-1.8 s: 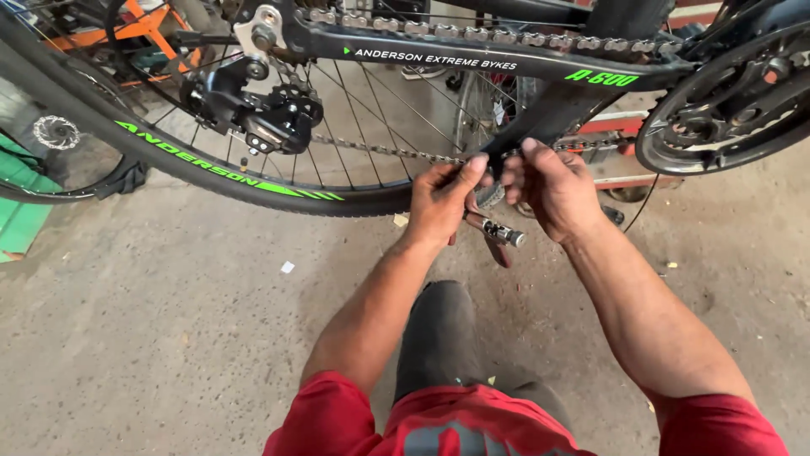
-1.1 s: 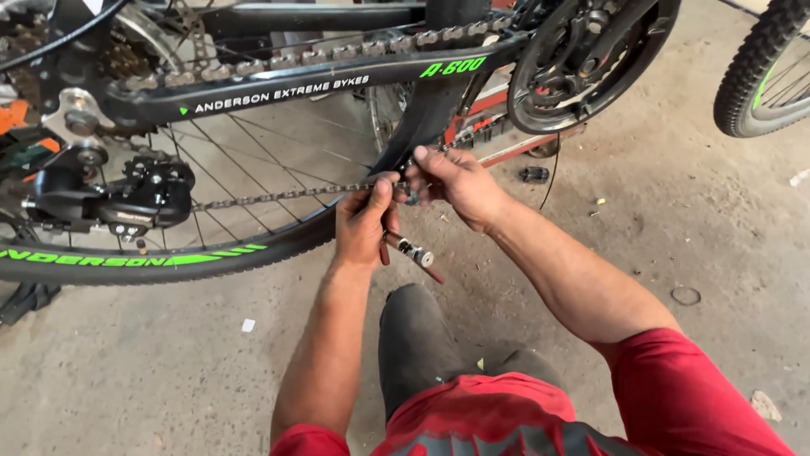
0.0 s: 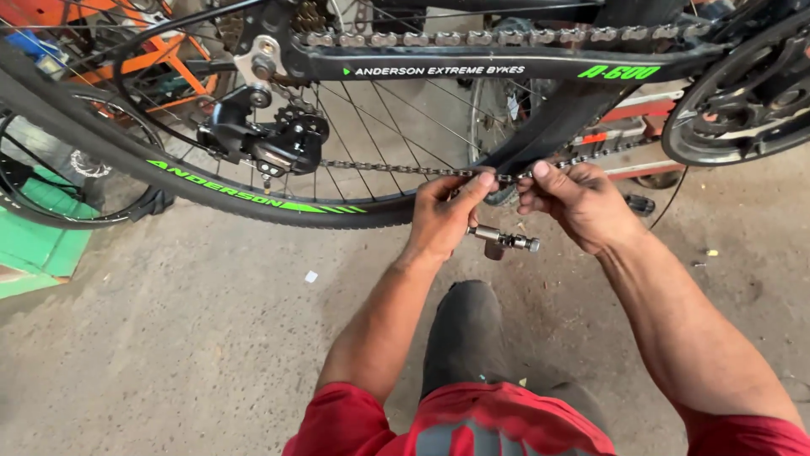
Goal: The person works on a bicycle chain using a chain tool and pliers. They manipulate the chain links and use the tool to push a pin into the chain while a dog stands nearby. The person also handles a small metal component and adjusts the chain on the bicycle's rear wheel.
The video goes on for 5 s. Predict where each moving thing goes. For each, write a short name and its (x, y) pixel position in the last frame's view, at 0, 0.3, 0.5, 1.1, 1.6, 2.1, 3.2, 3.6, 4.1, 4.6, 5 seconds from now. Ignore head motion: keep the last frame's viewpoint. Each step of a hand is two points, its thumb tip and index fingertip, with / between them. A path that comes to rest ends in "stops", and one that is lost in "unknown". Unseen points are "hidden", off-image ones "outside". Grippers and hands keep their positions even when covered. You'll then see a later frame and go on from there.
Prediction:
metal bicycle chain: (437, 172) (433, 174) (431, 175) (437, 174) (434, 169) (432, 166) (439, 158) (462, 154) (444, 150) (441, 143) (448, 139)
chain tool with red-brown handle: (500, 238) (500, 239) (498, 240) (505, 239) (512, 228) (513, 227) (512, 219) (495, 210) (520, 211) (519, 203) (524, 203)
left hand: (495, 171)/(491, 179) (490, 174)/(492, 171) (488, 176)/(492, 173) (493, 172)/(499, 181) (494, 166)/(494, 180) (495, 167)/(495, 181) (494, 157)/(496, 173) (479, 156)/(471, 186) (506, 150)/(501, 166) (512, 145)/(508, 162) (532, 136)/(526, 158)
right hand: (537, 163)/(525, 183) (533, 165)/(519, 185) (530, 162)/(511, 183) (529, 165)/(511, 185) (526, 159)/(515, 180) (515, 157)/(509, 183) (520, 147)/(512, 168) (518, 143)/(495, 165) (527, 139)/(520, 159) (531, 134)/(529, 154) (536, 133)/(540, 153)

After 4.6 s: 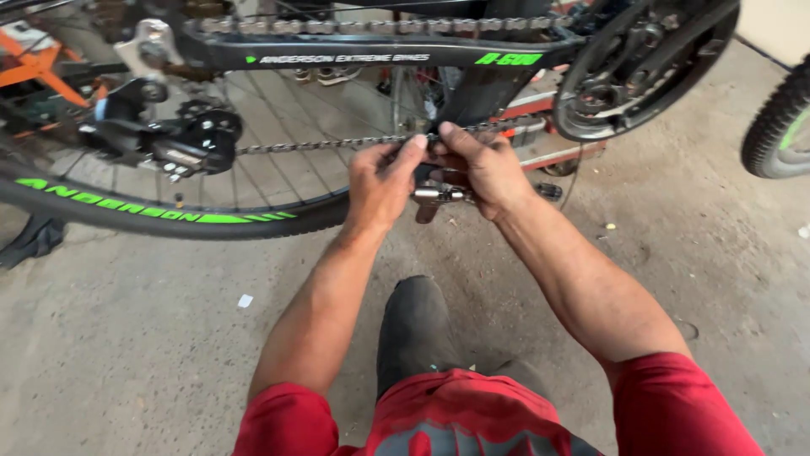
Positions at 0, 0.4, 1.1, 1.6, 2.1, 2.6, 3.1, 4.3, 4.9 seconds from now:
metal bicycle chain: (357, 142) (363, 138) (368, 136) (338, 164) (280, 208) (274, 207) (224, 222) outside outside
chain tool with red-brown handle: (437, 194) (440, 193) (444, 192) (409, 223) (335, 285) (319, 271) (243, 315) outside outside
left hand: (423, 139)/(422, 157) (439, 129)/(438, 152) (437, 134)/(434, 133) (393, 164)/(395, 178) (333, 233)/(339, 224) (332, 218)/(340, 216) (265, 237)/(254, 266) outside outside
right hand: (438, 128)/(440, 148) (442, 127)/(449, 145) (442, 127)/(449, 143) (453, 165)/(454, 182) (353, 242)/(343, 217) (345, 217)/(343, 212) (267, 248)/(269, 238) outside outside

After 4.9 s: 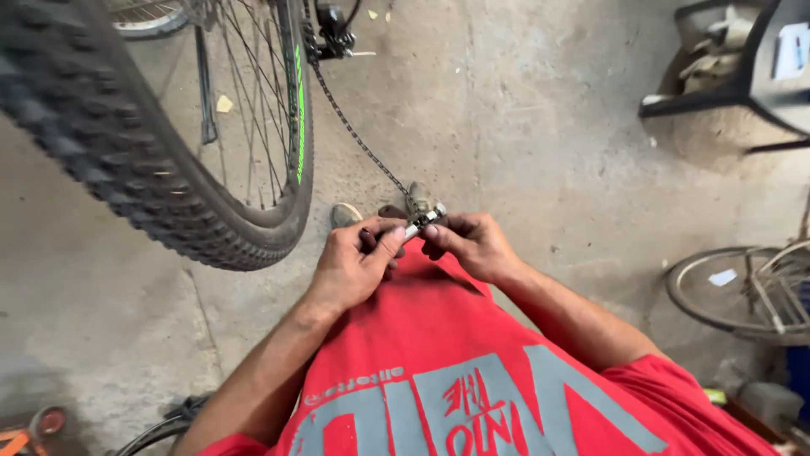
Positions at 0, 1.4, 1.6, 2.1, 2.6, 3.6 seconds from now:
metal bicycle chain: (364, 149) (353, 205) (343, 196) (367, 123) (372, 133) (396, 118)
chain tool with red-brown handle: (419, 224) (394, 237) (392, 228) (398, 188) (423, 196) (456, 185)
left hand: (400, 229)/(406, 223) (376, 290)/(378, 276) (371, 288)/(374, 274) (347, 253)/(351, 224) (402, 266)/(403, 245) (478, 298)/(472, 288)
right hand: (427, 227)/(425, 240) (424, 183)/(419, 217) (420, 198)/(384, 185) (415, 148)/(390, 159) (432, 155)/(405, 173) (452, 138)/(434, 158)

